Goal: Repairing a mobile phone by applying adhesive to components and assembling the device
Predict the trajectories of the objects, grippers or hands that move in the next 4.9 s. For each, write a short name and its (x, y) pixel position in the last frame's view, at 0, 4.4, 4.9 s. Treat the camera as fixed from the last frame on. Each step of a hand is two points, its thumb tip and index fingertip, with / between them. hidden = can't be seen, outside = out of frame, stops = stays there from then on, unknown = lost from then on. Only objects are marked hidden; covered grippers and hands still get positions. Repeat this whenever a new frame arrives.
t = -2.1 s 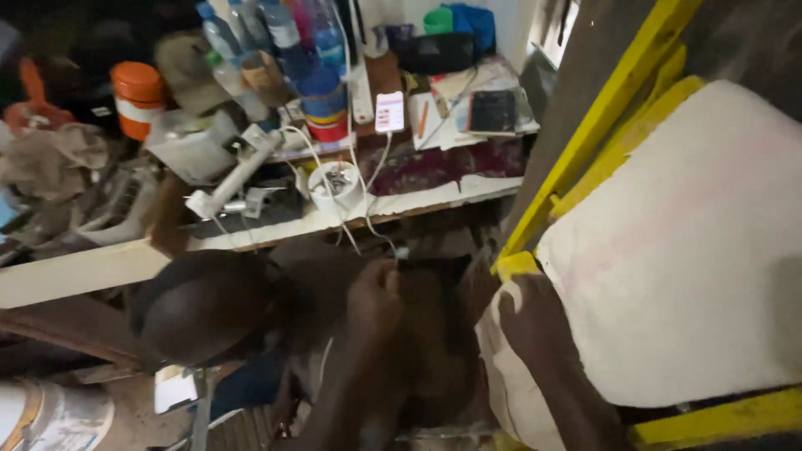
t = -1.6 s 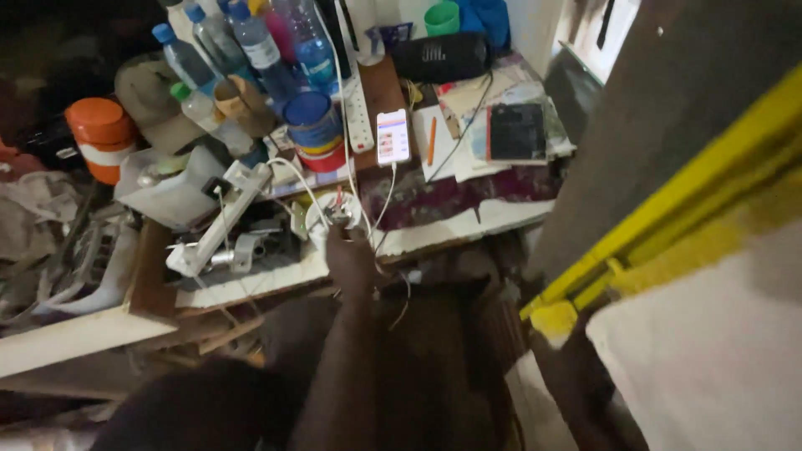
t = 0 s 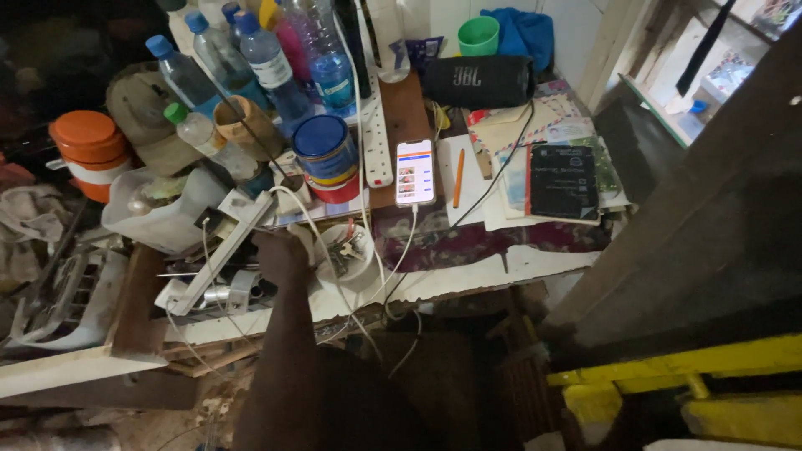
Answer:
small white pocket Wi-Fi device: (302, 242) (319, 248) (319, 247)
left hand: (279, 236)/(271, 242) (323, 245)/(314, 249) (322, 246)/(309, 247)

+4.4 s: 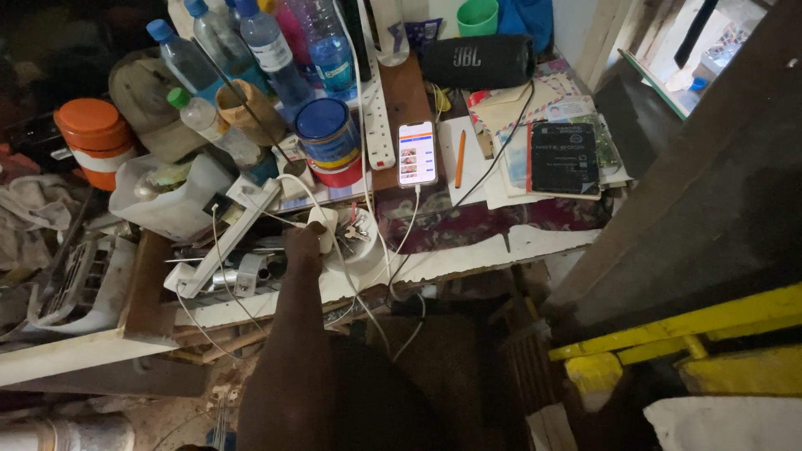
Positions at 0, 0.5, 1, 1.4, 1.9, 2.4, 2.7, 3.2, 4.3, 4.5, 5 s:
left hand: (326, 226)/(317, 231) (325, 228)/(312, 229) (331, 246)/(322, 230) (330, 226)/(325, 225) (341, 241)/(337, 228) (334, 227)/(328, 230) (329, 225)/(325, 226) (330, 230)/(325, 232) (323, 224)/(315, 224) stops

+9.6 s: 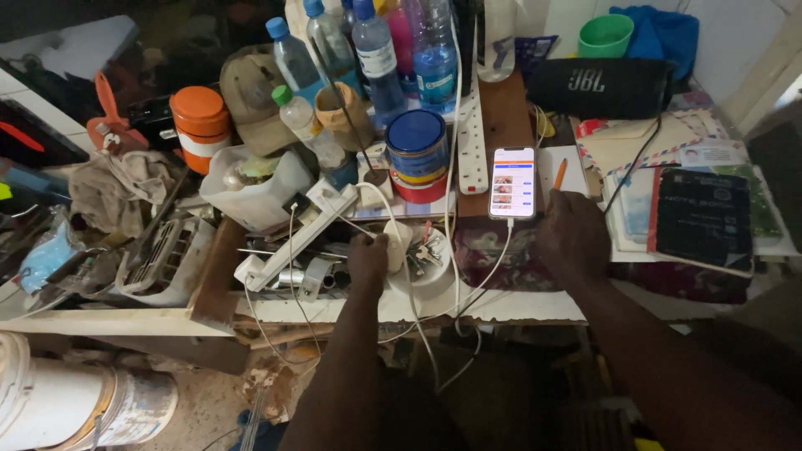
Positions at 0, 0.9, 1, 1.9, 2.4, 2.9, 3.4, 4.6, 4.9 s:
small white pocket Wi-Fi device: (396, 244) (398, 241) (397, 243) outside outside hidden hidden hidden hidden
left hand: (388, 235)/(381, 243) (386, 246)/(375, 239) (386, 247)/(376, 244) outside outside unknown
right hand: (553, 212)/(553, 200) (554, 215)/(552, 206) (554, 214)/(553, 207) outside outside unknown

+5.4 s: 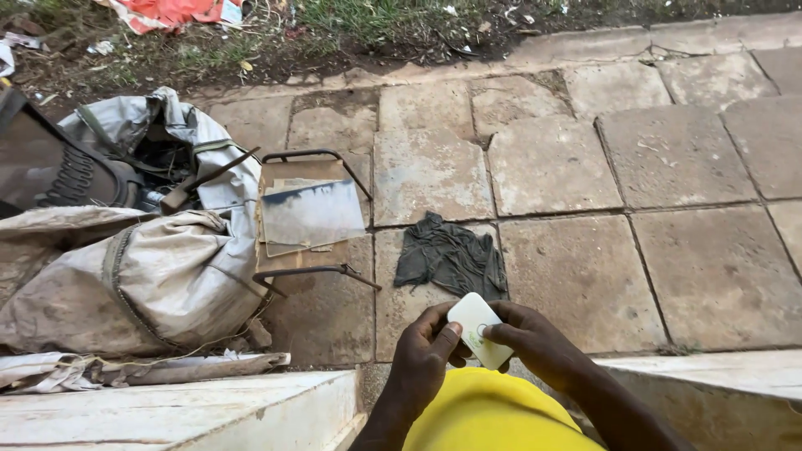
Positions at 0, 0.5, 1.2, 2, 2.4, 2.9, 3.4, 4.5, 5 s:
small white pocket Wi-Fi device: (480, 331) (458, 310) (458, 302) (461, 300) (458, 301) (454, 302) (453, 302) (461, 310) (471, 321)
left hand: (456, 325)/(463, 303) (433, 311)/(443, 296) (436, 305)/(442, 288) (440, 304)/(446, 285) (439, 305)/(443, 284) (433, 305)/(439, 284) (434, 306)/(438, 284) (438, 312)/(444, 293) (447, 324)/(449, 302)
right hand: (483, 330)/(468, 317) (466, 312)/(454, 304) (463, 303)/(456, 296) (464, 300)/(455, 302) (460, 300)/(452, 304) (456, 300)/(449, 304) (455, 301)/(448, 304) (478, 292)/(461, 309) (488, 301)/(473, 320)

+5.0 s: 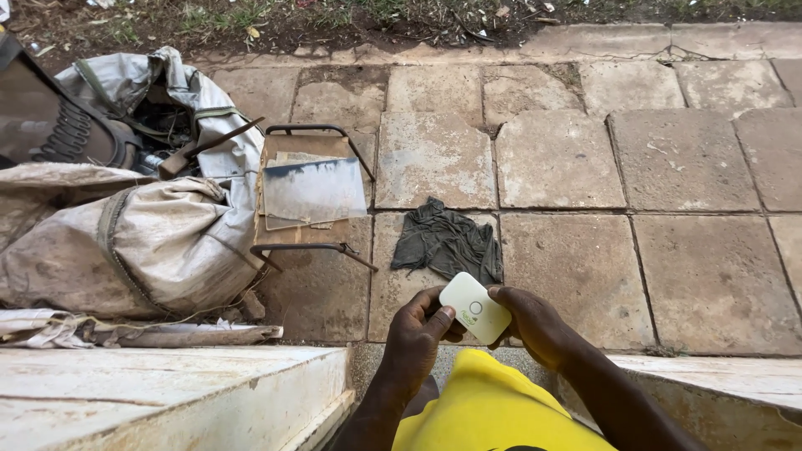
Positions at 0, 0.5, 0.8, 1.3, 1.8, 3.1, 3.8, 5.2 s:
small white pocket Wi-Fi device: (475, 308) (485, 311) (488, 310) (484, 305) (481, 299) (469, 299) (451, 319) (496, 145)
left hand: (451, 309)/(454, 288) (462, 314)/(465, 293) (465, 311)/(469, 291) (464, 308)/(467, 286) (458, 301)/(462, 283) (446, 301)/(453, 285) (450, 317)/(476, 311) (501, 127)/(507, 122)
right hand: (494, 290)/(477, 307) (504, 293)/(483, 305) (506, 294)/(482, 301) (485, 305)/(473, 301) (491, 292)/(480, 304) (486, 287)/(465, 305) (464, 307)/(449, 268) (514, 166)/(513, 162)

